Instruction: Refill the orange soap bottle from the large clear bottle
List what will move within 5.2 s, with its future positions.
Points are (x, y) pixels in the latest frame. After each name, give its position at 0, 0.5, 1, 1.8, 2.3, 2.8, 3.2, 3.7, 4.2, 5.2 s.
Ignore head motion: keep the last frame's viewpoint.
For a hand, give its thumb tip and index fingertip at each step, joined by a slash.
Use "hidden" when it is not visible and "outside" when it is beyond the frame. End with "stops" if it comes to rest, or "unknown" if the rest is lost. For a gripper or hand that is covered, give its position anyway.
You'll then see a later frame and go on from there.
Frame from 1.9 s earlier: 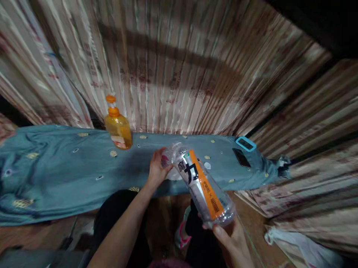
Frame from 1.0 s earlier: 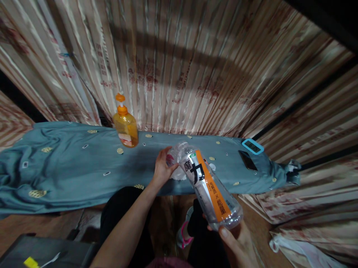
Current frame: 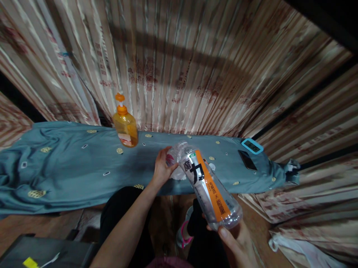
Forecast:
large clear bottle with orange and silver label: (209, 187) (208, 186) (208, 187) (208, 187) (208, 186) (208, 186) (208, 186) (205, 185) (207, 182) (188, 189)
left hand: (175, 163)/(171, 148) (174, 163)/(171, 148) (175, 163)/(171, 148) (175, 163)/(171, 148) (174, 163)/(171, 148) (175, 163)/(171, 148) (177, 163)/(172, 148) (176, 163)/(172, 148) (174, 163)/(172, 148) (176, 228)/(167, 181)
right hand: (220, 224)/(219, 210) (219, 225)/(219, 204) (219, 224)/(219, 204) (218, 224)/(218, 206) (219, 224)/(219, 207) (218, 223)/(218, 207) (218, 227)/(220, 208) (227, 217)/(216, 206) (230, 207)/(217, 193) (212, 214)/(190, 204)

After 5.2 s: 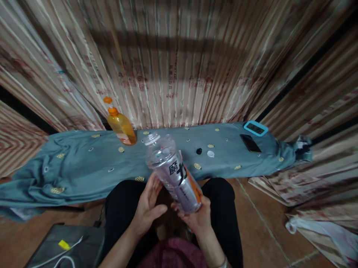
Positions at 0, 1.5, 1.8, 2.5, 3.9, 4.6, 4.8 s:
large clear bottle with orange and silver label: (175, 174) (134, 150) stops
black bottle cap: (199, 151) (199, 151) (199, 151) (170, 133) (164, 138) stops
left hand: (161, 207)/(157, 170) (143, 156)/(129, 146) (143, 162)/(119, 150) (173, 155)/(163, 140) (175, 156)/(166, 141) stops
right hand: (200, 194)/(181, 188) (194, 170)/(199, 160) (195, 155)/(199, 146) (171, 138)/(169, 133) (168, 144)/(168, 140) (169, 142)/(167, 139) (168, 142)/(171, 138)

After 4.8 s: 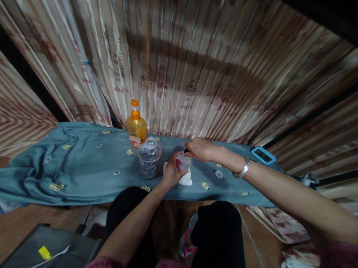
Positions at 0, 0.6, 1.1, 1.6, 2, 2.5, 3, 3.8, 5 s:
white tissue: (185, 178) (185, 178) (185, 178) (185, 178) (185, 178) (185, 178) (185, 178) (185, 178) (199, 166)
right hand: (185, 156)/(188, 152) (185, 156)/(189, 153) (185, 156)/(189, 152) (185, 155)/(190, 151) (188, 156)/(186, 152) (184, 156)/(190, 152) (184, 158)/(183, 150) (184, 157)/(188, 153) (198, 160)/(197, 159)

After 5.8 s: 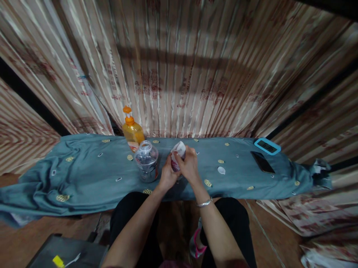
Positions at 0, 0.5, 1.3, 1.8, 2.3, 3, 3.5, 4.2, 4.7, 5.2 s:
white tissue: (180, 150) (179, 153) (183, 152) (192, 156) (191, 164) (189, 156) (187, 168) (188, 163) (190, 166) (188, 167)
left hand: (181, 170)/(175, 153) (183, 170)/(175, 154) (181, 170)/(174, 153) (184, 172)/(173, 152) (178, 173)/(174, 155) (178, 172)/(171, 158) (181, 166)/(173, 157) (178, 165)/(171, 155) (178, 179)/(174, 157) (177, 178)/(173, 157)
right hand: (175, 153)/(178, 150) (173, 152)/(173, 153) (181, 153)/(179, 155) (184, 157)/(181, 158) (184, 161)/(181, 161) (181, 161)/(178, 162) (183, 163)/(178, 164) (183, 162)/(178, 166) (183, 166)/(181, 163) (180, 165)/(179, 163)

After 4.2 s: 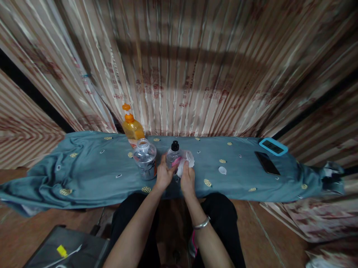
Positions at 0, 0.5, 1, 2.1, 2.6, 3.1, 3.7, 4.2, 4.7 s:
small clear bottle with pink label: (175, 159) (181, 162) (179, 160) (179, 165) (176, 166) (174, 167) (173, 167) (173, 166) (167, 163)
black bottle cap: (175, 146) (183, 150) (181, 149) (182, 153) (178, 156) (174, 155) (174, 156) (173, 151) (169, 152)
white tissue: (186, 162) (189, 165) (187, 166) (188, 158) (186, 162) (185, 169) (183, 171) (183, 179) (178, 178)
left hand: (177, 164)/(171, 154) (177, 177)/(173, 156) (176, 176)/(172, 155) (174, 171)/(171, 159) (186, 175)/(174, 155) (179, 173)/(172, 157) (180, 174)/(171, 159) (179, 170)/(172, 156) (175, 169)/(168, 154)
right hand: (182, 161)/(177, 164) (182, 165)/(180, 162) (179, 164)/(178, 162) (188, 153)/(185, 156) (185, 156)/(181, 157) (183, 163)/(179, 165) (178, 166)/(176, 167) (176, 170)/(173, 171) (183, 164)/(184, 162)

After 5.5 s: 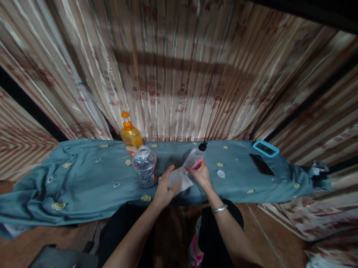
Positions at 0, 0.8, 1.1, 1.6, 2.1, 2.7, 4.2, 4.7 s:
small clear bottle with pink label: (194, 160) (203, 145) stops
black bottle cap: (203, 146) (209, 133) stops
orange soap pump bottle: (131, 138) (131, 138) (131, 138) (131, 138) (131, 138) (131, 138) (139, 137) (178, 157)
left hand: (178, 181)/(175, 167) (170, 192)/(173, 180) (169, 193)/(171, 181) (165, 192)/(172, 179) (165, 185)/(173, 175) (168, 189)/(174, 181) (178, 189)/(182, 182) (178, 178)/(162, 162)
right hand: (191, 161)/(193, 161) (199, 149)/(205, 147) (201, 149)/(206, 148) (201, 153)/(206, 151) (181, 172)/(184, 167) (176, 189)/(175, 179) (135, 125)/(136, 124) (179, 145)/(178, 144)

